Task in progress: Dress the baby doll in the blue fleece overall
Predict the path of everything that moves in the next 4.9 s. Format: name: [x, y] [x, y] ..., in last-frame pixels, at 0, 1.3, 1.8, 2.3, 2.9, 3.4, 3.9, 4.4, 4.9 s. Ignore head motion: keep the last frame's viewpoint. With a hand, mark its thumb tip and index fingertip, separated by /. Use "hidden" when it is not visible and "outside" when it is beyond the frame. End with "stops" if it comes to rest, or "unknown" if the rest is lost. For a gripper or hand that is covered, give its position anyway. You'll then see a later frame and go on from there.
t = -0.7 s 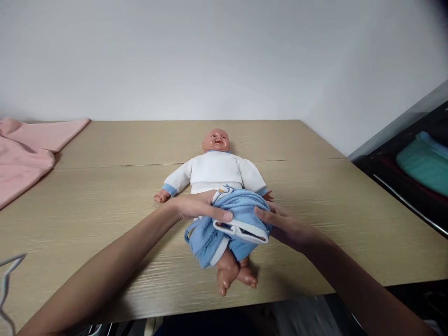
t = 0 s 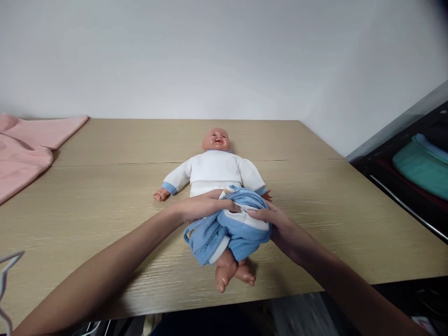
blue fleece overall: [227, 224] [246, 251] [243, 253] [235, 236] [234, 230] [228, 228] [221, 215] [220, 207] [223, 194]
baby doll: [216, 179] [216, 179] [216, 179] [218, 180] [218, 179] [215, 176] [215, 176] [217, 171] [217, 169]
left hand: [243, 212]/[243, 213] [235, 240]/[249, 211] [244, 247]/[263, 209] [245, 240]/[243, 228] [252, 239]/[250, 221] [218, 239]/[211, 220] [198, 206]/[202, 204] [196, 181]/[191, 189] [203, 166]/[200, 174]
right hand: [244, 209]/[235, 200] [265, 258]/[264, 255] [259, 255]/[260, 244] [265, 232]/[262, 225] [263, 228]/[244, 212] [243, 207]/[246, 210] [235, 188]/[238, 191] [226, 191]/[234, 193] [237, 161]/[235, 164]

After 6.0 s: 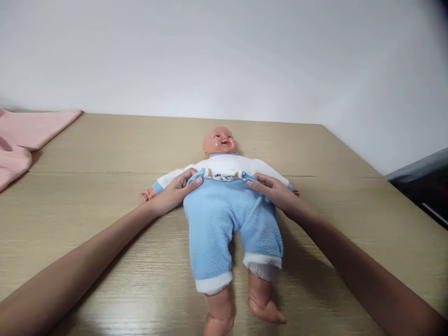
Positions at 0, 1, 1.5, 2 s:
blue fleece overall: [231, 220] [227, 219] [218, 215] [227, 230]
left hand: [205, 179]/[204, 183] [194, 215]/[204, 190] [190, 190]/[191, 192] [199, 198]/[201, 197]
right hand: [245, 181]/[244, 185] [257, 207]/[249, 197] [256, 200]/[242, 198] unknown

